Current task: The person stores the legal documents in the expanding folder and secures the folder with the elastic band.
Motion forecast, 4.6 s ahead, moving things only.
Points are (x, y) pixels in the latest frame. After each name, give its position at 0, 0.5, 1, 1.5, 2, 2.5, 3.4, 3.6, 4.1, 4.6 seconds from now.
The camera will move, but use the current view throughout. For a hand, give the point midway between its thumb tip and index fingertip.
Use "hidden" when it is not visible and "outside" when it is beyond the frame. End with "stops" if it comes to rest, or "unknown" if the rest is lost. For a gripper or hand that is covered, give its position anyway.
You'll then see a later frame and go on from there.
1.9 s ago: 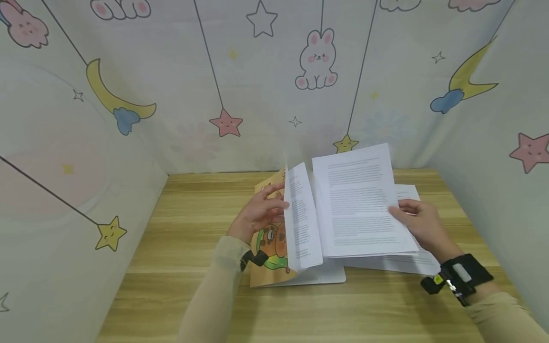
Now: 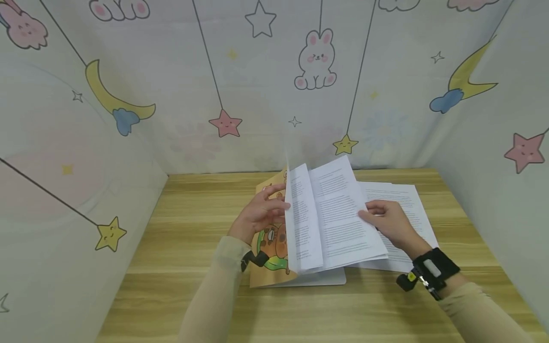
printed white document sheet: (337, 213) (329, 215) (326, 215) (327, 216) (326, 218) stops
right hand: (353, 210) (347, 211) (342, 212) (343, 211) (343, 215) (339, 217) (333, 218) (330, 219) (326, 220) (324, 219)

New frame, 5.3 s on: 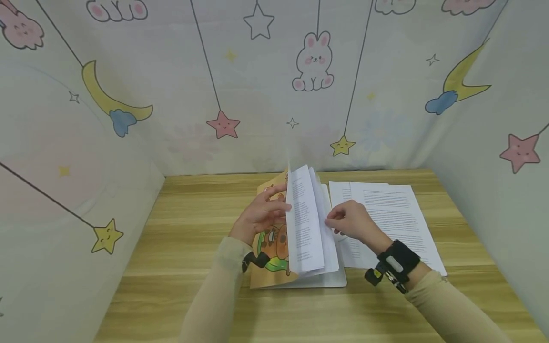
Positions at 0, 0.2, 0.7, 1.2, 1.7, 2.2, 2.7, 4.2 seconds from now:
right hand: (321, 221) (320, 220) (319, 220) (321, 219) (318, 222) (318, 223) (328, 216) (407, 234)

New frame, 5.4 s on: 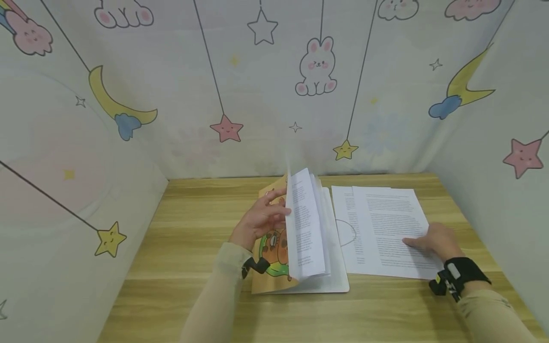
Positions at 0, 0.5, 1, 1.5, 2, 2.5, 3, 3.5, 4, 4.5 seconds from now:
printed white document sheet: (395, 231) (395, 231) (395, 231) (393, 230) (394, 230) (401, 231) (402, 232) (405, 224) (408, 218) (390, 211)
right hand: (410, 239) (410, 239) (410, 238) (410, 238) (411, 237) (425, 232) (426, 235) (429, 231) (432, 227) (411, 219)

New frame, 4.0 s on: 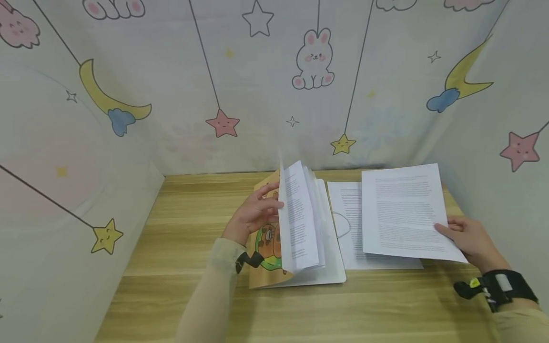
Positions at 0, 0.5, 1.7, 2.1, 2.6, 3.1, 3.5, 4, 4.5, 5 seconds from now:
printed white document sheet: (406, 212) (388, 206) (364, 207) (362, 208) (355, 214) (348, 212) (343, 214) (339, 217) (337, 219) (333, 220)
right hand: (429, 221) (408, 213) (386, 210) (384, 211) (375, 213) (368, 213) (363, 214) (360, 210) (357, 217) (354, 218)

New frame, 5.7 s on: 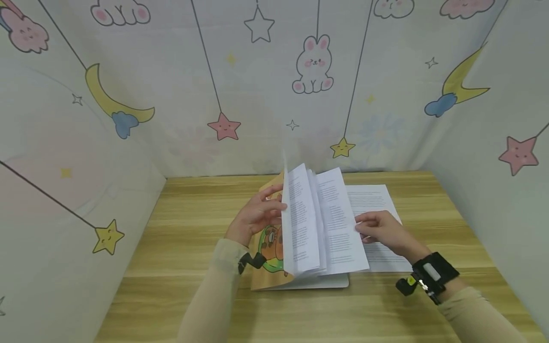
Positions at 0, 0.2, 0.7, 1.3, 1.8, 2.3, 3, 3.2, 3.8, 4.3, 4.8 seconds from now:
right hand: (348, 223) (345, 224) (339, 224) (332, 226) (328, 227) (325, 228) (322, 229) (322, 230) (329, 225) (345, 223) (363, 222)

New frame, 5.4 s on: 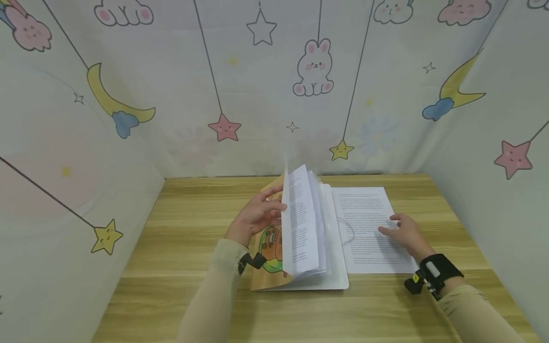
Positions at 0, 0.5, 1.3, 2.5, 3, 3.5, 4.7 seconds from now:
printed white document sheet: (369, 229) (369, 229) (373, 229) (371, 230) (375, 227) (380, 223) (385, 215)
right hand: (380, 224) (384, 231) (388, 233) (386, 230) (394, 226) (406, 222) (405, 215)

